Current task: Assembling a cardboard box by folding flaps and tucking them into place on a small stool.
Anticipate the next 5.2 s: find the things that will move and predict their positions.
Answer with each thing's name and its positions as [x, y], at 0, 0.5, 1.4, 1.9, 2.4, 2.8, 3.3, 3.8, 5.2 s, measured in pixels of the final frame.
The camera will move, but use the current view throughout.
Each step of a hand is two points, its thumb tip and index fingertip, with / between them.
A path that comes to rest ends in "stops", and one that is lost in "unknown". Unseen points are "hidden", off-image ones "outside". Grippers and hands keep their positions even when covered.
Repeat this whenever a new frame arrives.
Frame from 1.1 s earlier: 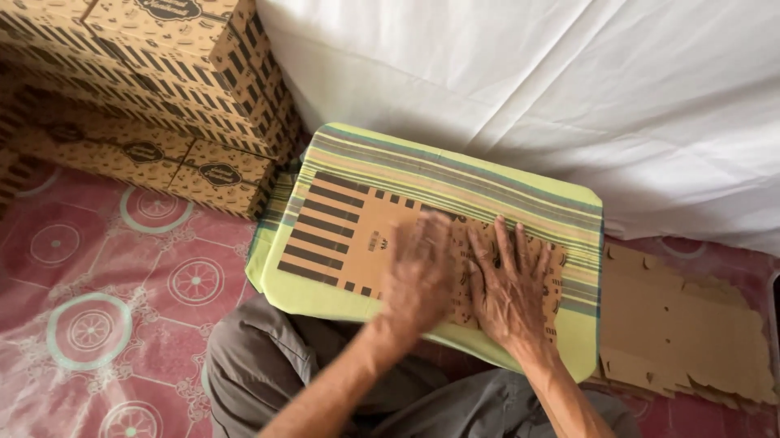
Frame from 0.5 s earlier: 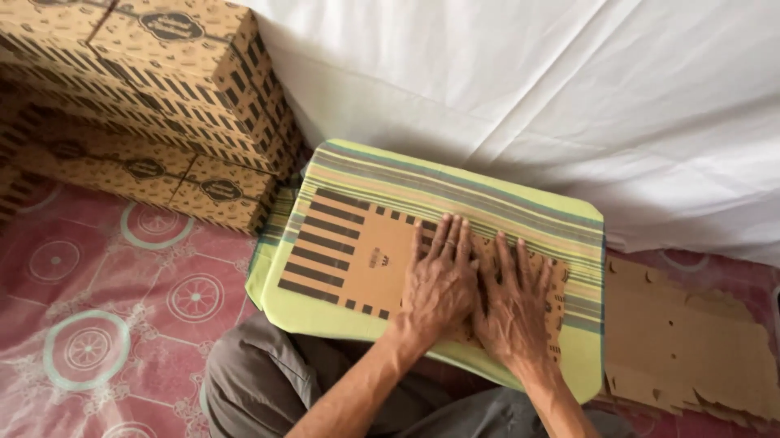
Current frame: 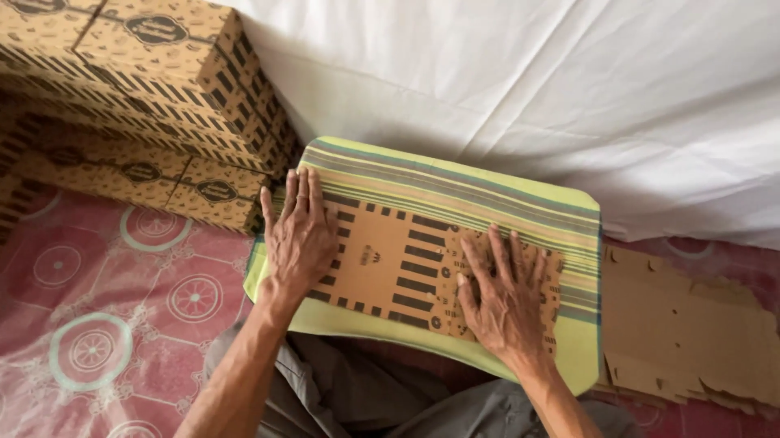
left hand: [332, 208]/[311, 173] [420, 250]/[426, 201] [378, 253]/[381, 210] [365, 248]/[363, 203] [366, 247]/[363, 206] [366, 247]/[361, 206] [367, 247]/[358, 205] [370, 247]/[362, 205] [369, 251]/[362, 211]
right hand: [459, 282]/[463, 238] [463, 282]/[467, 239] [427, 271]/[428, 232] [429, 276]/[447, 235] [527, 291]/[543, 248] [565, 298]/[585, 256] [380, 358]/[396, 314] [522, 391]/[535, 349] [550, 292]/[570, 260]

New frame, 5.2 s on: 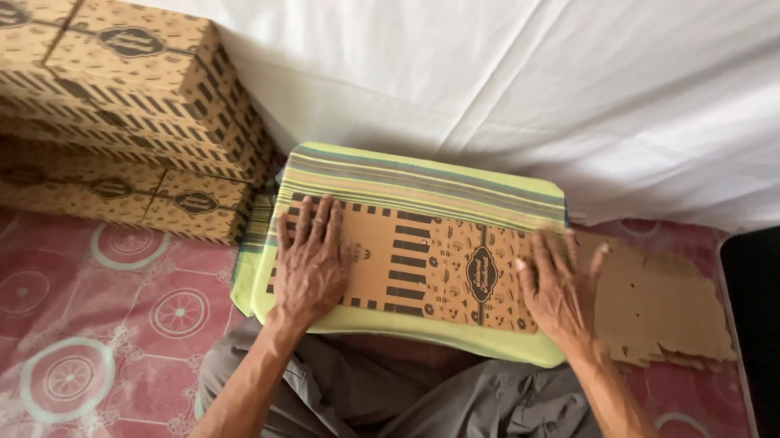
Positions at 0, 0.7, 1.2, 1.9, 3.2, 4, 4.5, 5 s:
left hand: [348, 241]/[338, 204] [347, 240]/[336, 200] [438, 255]/[449, 216] [441, 319]/[449, 280] [444, 317]/[451, 281] [340, 235]/[333, 195] [311, 243]/[307, 199] [303, 239]/[292, 198]
right hand: [519, 263]/[534, 233] [451, 254]/[454, 219] [463, 253]/[458, 219] [459, 263]/[450, 226] [460, 257]/[453, 221] [458, 260]/[452, 224] [321, 262]/[314, 222] [457, 257]/[476, 220]

